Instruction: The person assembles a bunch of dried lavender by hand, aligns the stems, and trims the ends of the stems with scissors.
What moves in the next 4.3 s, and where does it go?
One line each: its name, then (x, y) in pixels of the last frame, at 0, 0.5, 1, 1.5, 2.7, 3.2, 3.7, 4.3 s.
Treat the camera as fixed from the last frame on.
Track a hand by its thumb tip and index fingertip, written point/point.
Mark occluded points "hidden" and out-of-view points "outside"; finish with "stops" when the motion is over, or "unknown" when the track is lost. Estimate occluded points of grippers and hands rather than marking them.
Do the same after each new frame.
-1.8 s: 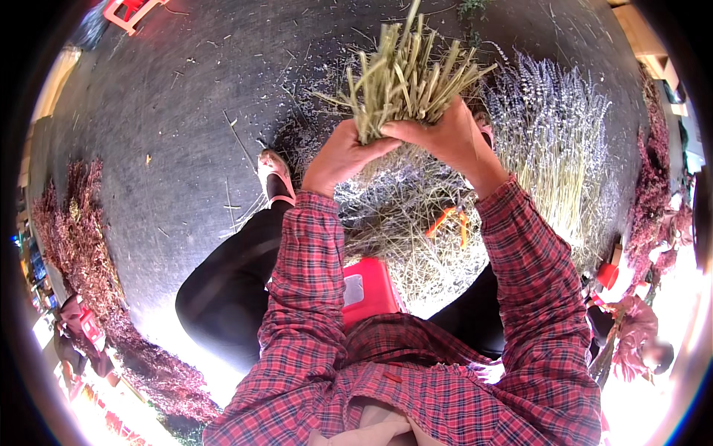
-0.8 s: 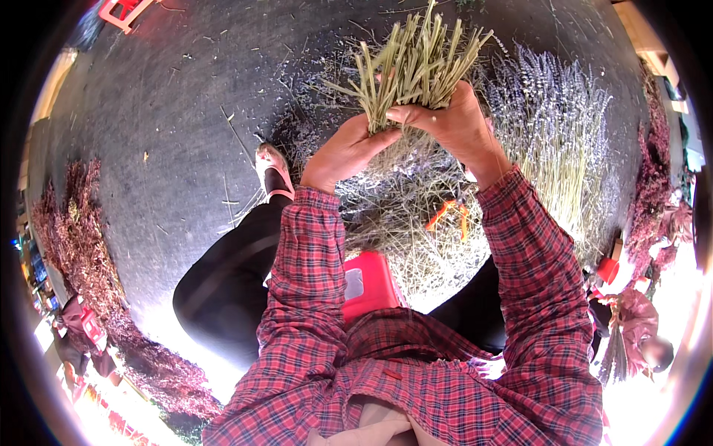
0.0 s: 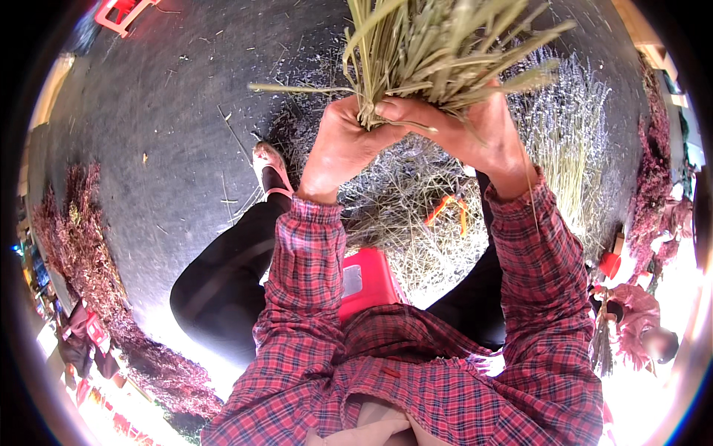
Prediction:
bunch of dried lavender: (412, 69) (401, 83) (405, 86) (398, 90) (395, 79) (391, 79) (385, 78) (395, 78)
left hand: (404, 125)/(404, 105) (402, 122)/(398, 112) (394, 131)/(385, 103) (392, 136)/(381, 114) (377, 113)/(380, 96) (383, 119)/(382, 98) (382, 122)/(376, 101) (388, 129)/(381, 92)
right hand: (383, 119)/(390, 67) (389, 122)/(391, 100) (381, 126)/(379, 92) (377, 130)/(378, 101) (383, 120)/(383, 73) (378, 122)/(379, 78) (383, 118)/(378, 83) (387, 124)/(388, 70)

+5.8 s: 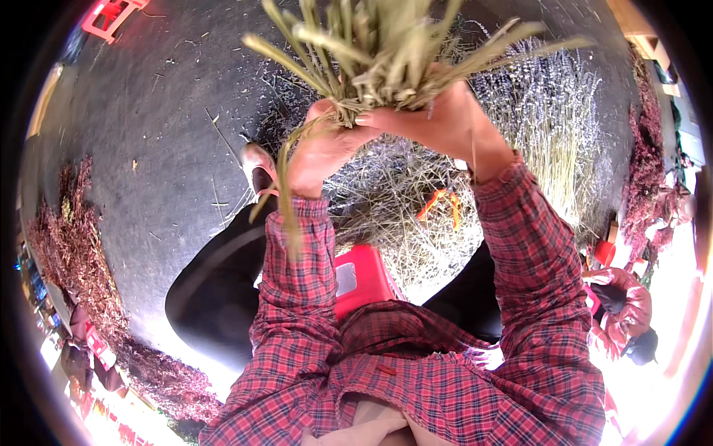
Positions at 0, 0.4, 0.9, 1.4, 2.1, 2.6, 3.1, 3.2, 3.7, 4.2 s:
bunch of dried lavender: (379, 72) (352, 90) (360, 89) (349, 90) (375, 73) (377, 75) (376, 76) (374, 82) (376, 84) (375, 89)
left hand: (382, 126)/(380, 107) (379, 133)/(366, 102) (376, 130)/(371, 112) (370, 133)/(360, 108) (376, 124)/(370, 97) (367, 115)/(370, 103) (382, 122)/(378, 100) (382, 125)/(377, 102) (376, 126)/(367, 98) (377, 120)/(372, 92)
right hand: (368, 126)/(366, 84) (362, 130)/(358, 95) (360, 130)/(357, 100) (357, 130)/(353, 94) (374, 120)/(368, 70) (368, 120)/(362, 71) (370, 116)/(369, 71) stops

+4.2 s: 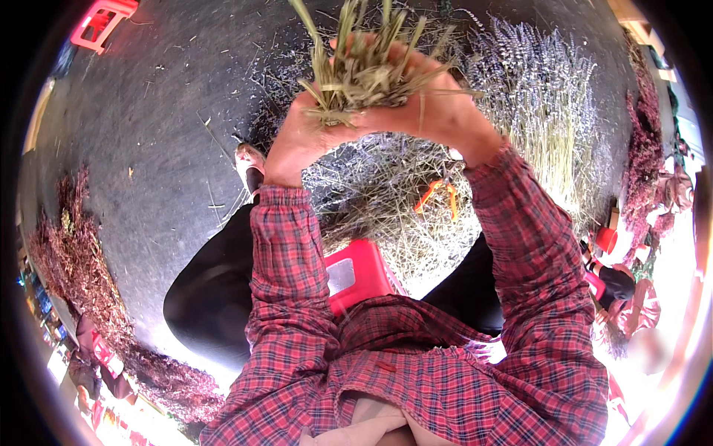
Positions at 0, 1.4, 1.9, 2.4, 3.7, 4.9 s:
bunch of dried lavender: (359, 84) (348, 75) (332, 83) (204, 181) (431, 195) (420, 192)
left hand: (363, 114)/(358, 87) (378, 128)/(367, 90) (380, 110)/(368, 79) (227, 144)/(185, 119) (360, 220)/(366, 200) (397, 303)/(377, 227)
right hand: (354, 118)/(348, 62) (341, 109)/(339, 58) (334, 128)/(328, 44) (355, 271)/(338, 233) (449, 211)/(428, 131) (366, 265)/(356, 218)

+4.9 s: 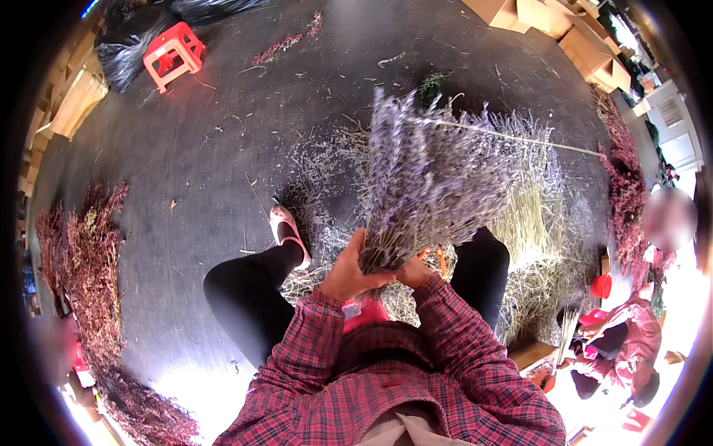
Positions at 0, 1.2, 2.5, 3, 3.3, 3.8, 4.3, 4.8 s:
bunch of dried lavender: (407, 212) (350, 196) (343, 197) (346, 193) (368, 204) (377, 216) (366, 206) (354, 200)
single lavender sprig: hidden hidden hidden (574, 89) (518, 77) (598, 88) (421, 77) (566, 78)
left hand: (394, 280)/(381, 231) (371, 238)/(358, 228) (365, 241)/(362, 232) (364, 243)/(360, 224) (360, 249)/(364, 224) (322, 237)/(352, 226) (360, 257)/(374, 248) (373, 254)/(371, 241)
right hand: (372, 272)/(367, 238) (360, 271)/(363, 239) (602, 186)/(601, 160) (565, 173)/(560, 155) (529, 162)/(525, 140) (598, 138)/(601, 125) (476, 174)/(462, 150) (550, 114)/(546, 99)

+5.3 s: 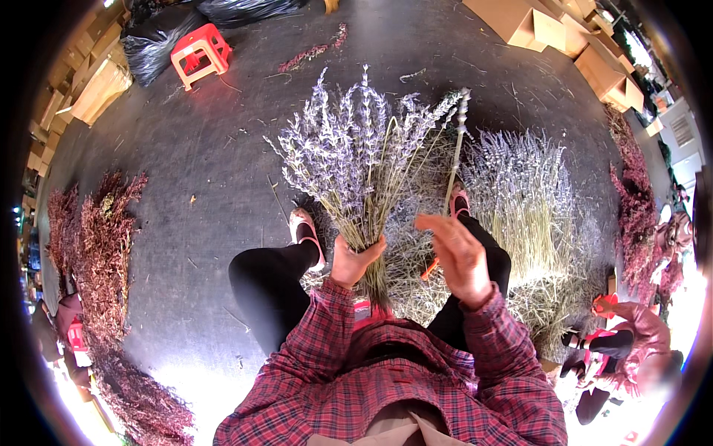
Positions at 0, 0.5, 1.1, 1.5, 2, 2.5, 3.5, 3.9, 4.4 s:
bunch of dried lavender: (359, 195) (359, 195) (364, 195) (365, 195) (375, 200) (379, 200) (368, 196) (352, 194) (362, 194)
single lavender sprig: (457, 156) (400, 175) (479, 75) (445, 73) hidden hidden hidden (493, 126) (415, 166)
right hand: (439, 241)/(425, 218) (410, 250)/(395, 227) (435, 163)/(437, 136) (440, 155)/(444, 148) (516, 111)/(511, 105) (560, 90)/(549, 80) (643, 127)/(641, 118) (471, 225)/(457, 209) (390, 245)/(381, 223)

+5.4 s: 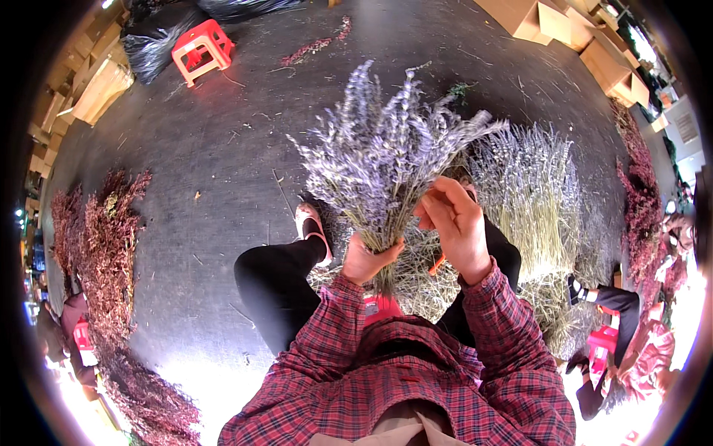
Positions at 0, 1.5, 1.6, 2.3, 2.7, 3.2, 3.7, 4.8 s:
bunch of dried lavender: (379, 190) (384, 204) (385, 203) (377, 195) (379, 196) (376, 192) (380, 194) (382, 195)
right hand: (429, 201)/(428, 183) (445, 161)/(439, 149) (445, 163)/(438, 150) (460, 161)/(459, 135) (428, 189)/(430, 176) (409, 189)/(416, 188) (415, 195)/(424, 182) (420, 181)/(421, 165)

